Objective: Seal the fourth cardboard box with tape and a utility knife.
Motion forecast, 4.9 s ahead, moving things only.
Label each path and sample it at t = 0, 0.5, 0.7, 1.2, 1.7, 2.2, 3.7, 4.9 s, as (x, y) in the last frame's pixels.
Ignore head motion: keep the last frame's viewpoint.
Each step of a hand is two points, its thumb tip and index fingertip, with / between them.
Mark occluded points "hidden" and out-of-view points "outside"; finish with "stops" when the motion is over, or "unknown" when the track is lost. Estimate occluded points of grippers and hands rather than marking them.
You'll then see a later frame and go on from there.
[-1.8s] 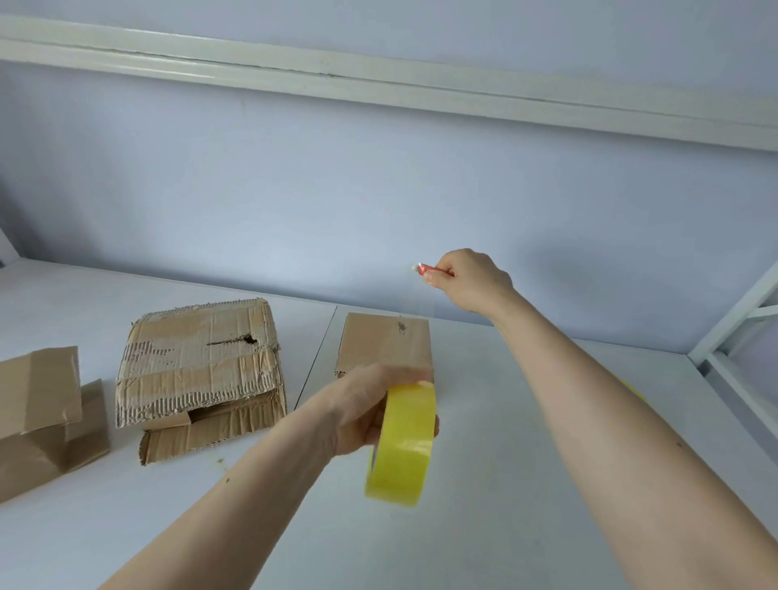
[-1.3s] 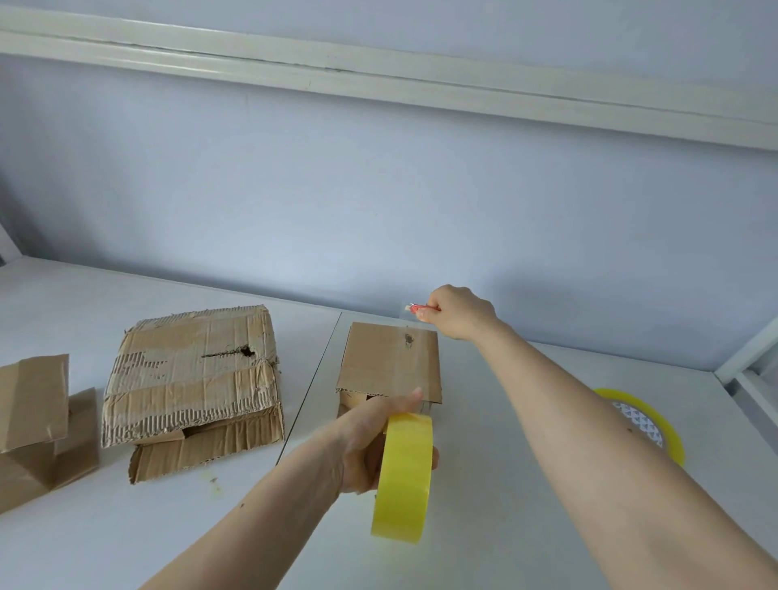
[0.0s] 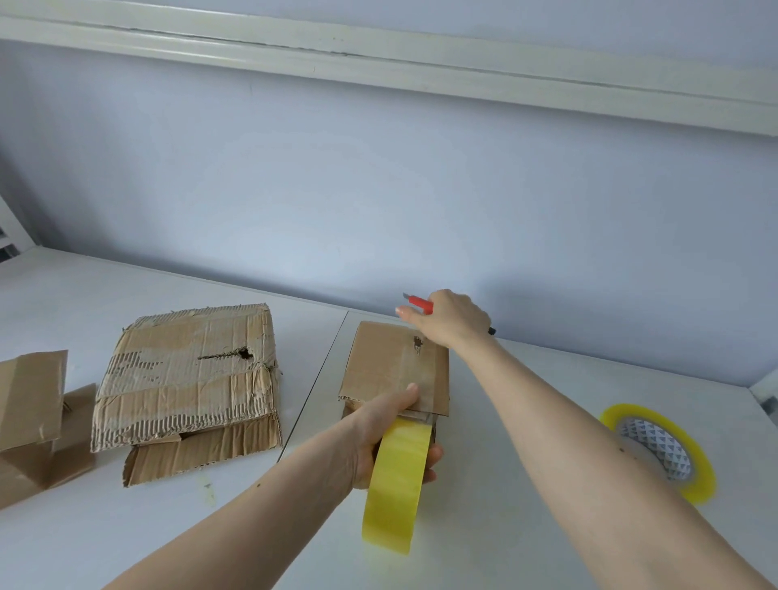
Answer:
yellow tape roll: (396, 484) (400, 484) (393, 486) (397, 487) (399, 480) (400, 480) (382, 486) (505, 406)
red utility knife: (440, 311) (448, 320) (448, 319) (439, 359) (430, 395) (415, 373) (414, 349) (597, 397)
left hand: (424, 388)/(433, 437) (430, 430)/(422, 432) (416, 425)/(403, 424) (419, 424)/(403, 422) (414, 421)/(397, 417) (419, 418)/(402, 415) (412, 428)/(410, 419) (530, 434)/(443, 335)
right hand: (397, 307)/(433, 321) (400, 311)/(436, 309) (399, 311)/(438, 304) (442, 358)/(440, 357) (445, 383)/(442, 394) (431, 367)/(419, 373) (403, 346)/(416, 352) (532, 368)/(540, 377)

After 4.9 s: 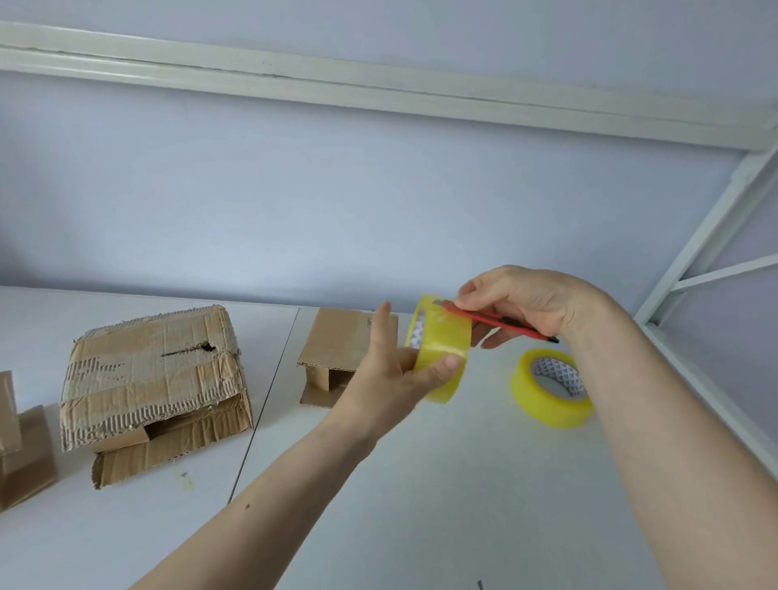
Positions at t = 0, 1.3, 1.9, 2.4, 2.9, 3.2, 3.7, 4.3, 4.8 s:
yellow tape roll: (439, 347) (476, 366) stops
red utility knife: (498, 322) hidden hidden hidden (426, 373) (426, 373) hidden hidden hidden
left hand: (455, 354)/(385, 299) (344, 319)/(345, 318) (342, 321)/(346, 314) (339, 322)/(338, 317) (338, 319)/(324, 302) (329, 310)/(314, 305) (338, 331)/(323, 310) (342, 334)/(305, 317) (353, 347)/(311, 315)
right hand: (452, 309)/(460, 317) (358, 313)/(364, 326) (353, 349)/(369, 313) (348, 332)/(363, 323) (385, 302)/(391, 317) (359, 339)/(369, 304) (372, 390)/(369, 330) (348, 353)/(373, 309) (347, 364)/(380, 305)

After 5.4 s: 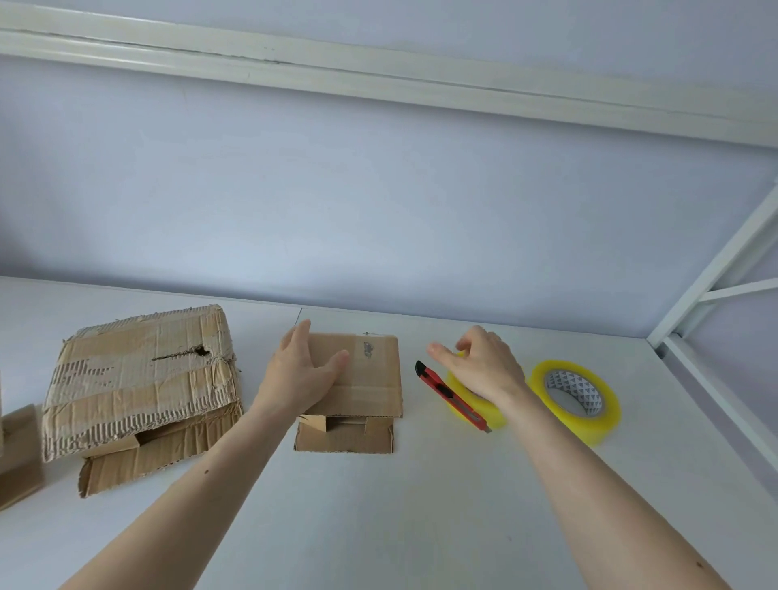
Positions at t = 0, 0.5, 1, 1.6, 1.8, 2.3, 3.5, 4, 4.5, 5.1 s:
yellow tape roll: (477, 395) (479, 373) (413, 337) (382, 329) (369, 344) (369, 403) (361, 492) (357, 490) (357, 489) (360, 495)
red utility knife: (452, 397) (472, 338) (432, 287) (400, 274) (404, 249) (389, 255) (374, 328) (374, 323) (382, 312) (448, 368)
small cardboard box: (349, 387) (347, 413) stops
left hand: (343, 347)/(306, 316) (374, 319)/(369, 304) (372, 274)/(421, 306) (399, 330)/(401, 309) (385, 301)/(361, 289) (400, 362)/(392, 353) (395, 428)/(397, 454) (375, 397)/(388, 445) stops
right hand: (430, 345)/(458, 353) (450, 339)/(469, 318) (438, 253)/(471, 250) (406, 275)/(413, 287) (409, 246)/(418, 264) (388, 253)/(412, 271) (367, 327)/(395, 333) (376, 332)/(402, 322) (371, 328)/(404, 320) (426, 322)/(432, 330)

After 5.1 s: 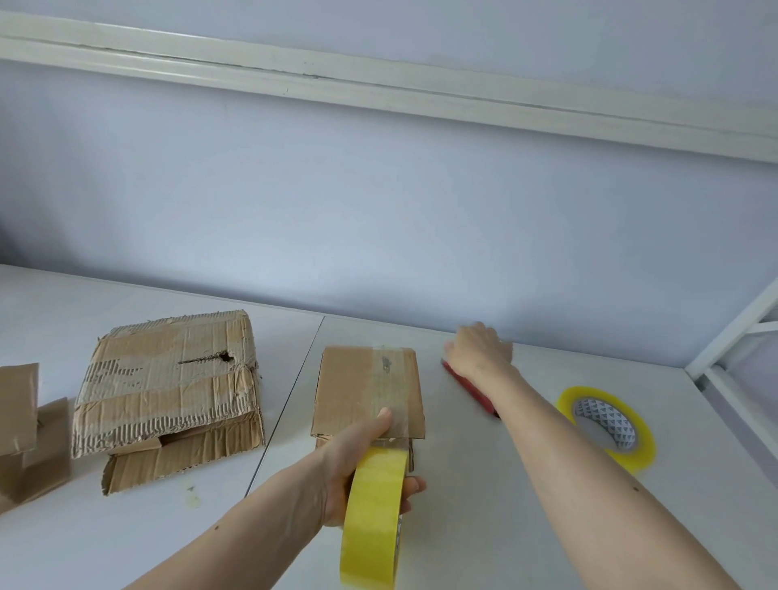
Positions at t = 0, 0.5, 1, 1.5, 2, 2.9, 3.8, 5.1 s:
yellow tape roll: (374, 517) (376, 515) (389, 524) (408, 517) (410, 506) (405, 501) (382, 467) (375, 451)
small cardboard box: (368, 398) (364, 400) (362, 406) (367, 406) (366, 406) (367, 402) (364, 377) (365, 352)
left hand: (394, 412)/(409, 466) (397, 407)/(414, 457) (423, 461)/(420, 471) (416, 460)/(425, 462) (432, 453)/(410, 437) (407, 447)/(382, 422) (404, 418)/(399, 410) (392, 413)/(394, 395)
right hand: (449, 339)/(455, 347) (366, 344)/(375, 358) (368, 347)/(377, 359) (368, 346)/(379, 356) (366, 347)/(377, 360) (357, 381)/(365, 350) (378, 395)/(379, 337) (372, 383)/(394, 335)

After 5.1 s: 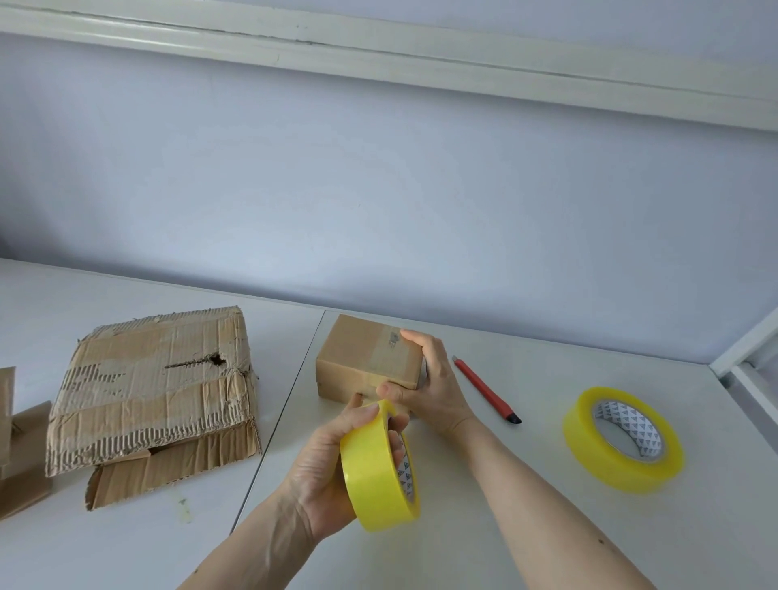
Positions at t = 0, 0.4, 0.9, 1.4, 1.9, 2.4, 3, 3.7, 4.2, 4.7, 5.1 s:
yellow tape roll: (379, 466) (381, 445) (402, 456) (394, 449) (396, 434) (392, 428) (385, 426) (394, 460) (395, 455) (409, 468) (399, 467)
small cardboard box: (368, 361) (374, 352) (378, 337) (380, 350) (386, 346) (373, 344) (378, 342) (390, 355) (385, 361) stops
left hand: (399, 429)/(400, 400) (396, 409)/(385, 373) (410, 397)/(408, 393) (411, 389)/(403, 378) (425, 376)/(431, 398) (388, 339)/(417, 385) (419, 364)/(426, 385) (422, 409)/(429, 414) (424, 399)/(430, 413) (438, 426)/(438, 423) (426, 413)/(432, 424)
right hand: (376, 387)/(399, 333) (387, 359)/(402, 323) (398, 303)/(401, 317) (393, 301)/(398, 340) (404, 306)/(409, 346) (388, 302)/(401, 319) (400, 305)/(403, 322) (419, 305)/(421, 333) (407, 297)/(419, 324) (398, 316)/(418, 331) (398, 314)/(413, 321)

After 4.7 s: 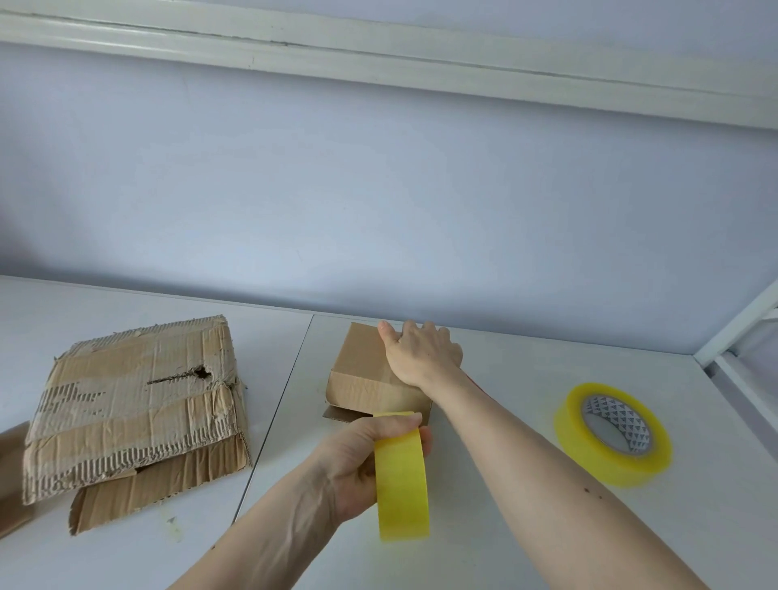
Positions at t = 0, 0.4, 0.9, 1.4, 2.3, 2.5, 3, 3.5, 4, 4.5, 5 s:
yellow tape roll: (401, 476) (391, 476) (394, 477) (387, 466) (393, 439) (397, 437) (398, 434) (394, 426) stops
small cardboard box: (377, 372) (374, 370) (378, 372) (378, 367) (383, 354) (386, 353) (385, 350) stops
left hand: (429, 433)/(430, 428) (417, 420)/(423, 430) (436, 435)/(434, 436) (421, 418)/(426, 419) (421, 385)/(421, 393) (423, 382)/(421, 389) (403, 363)/(420, 386) (381, 331)/(429, 383) (381, 331)/(428, 378) (381, 322)/(425, 381) (385, 336)/(423, 387)
right hand: (387, 320)/(408, 333) (387, 318)/(402, 323) (367, 342)/(397, 341) (399, 343)/(394, 341) (412, 303)/(405, 326) (401, 293)/(405, 321) (390, 290)/(425, 325) (386, 285)/(421, 324) (429, 370)/(406, 331) (424, 361)/(407, 334) (418, 354)/(404, 330)

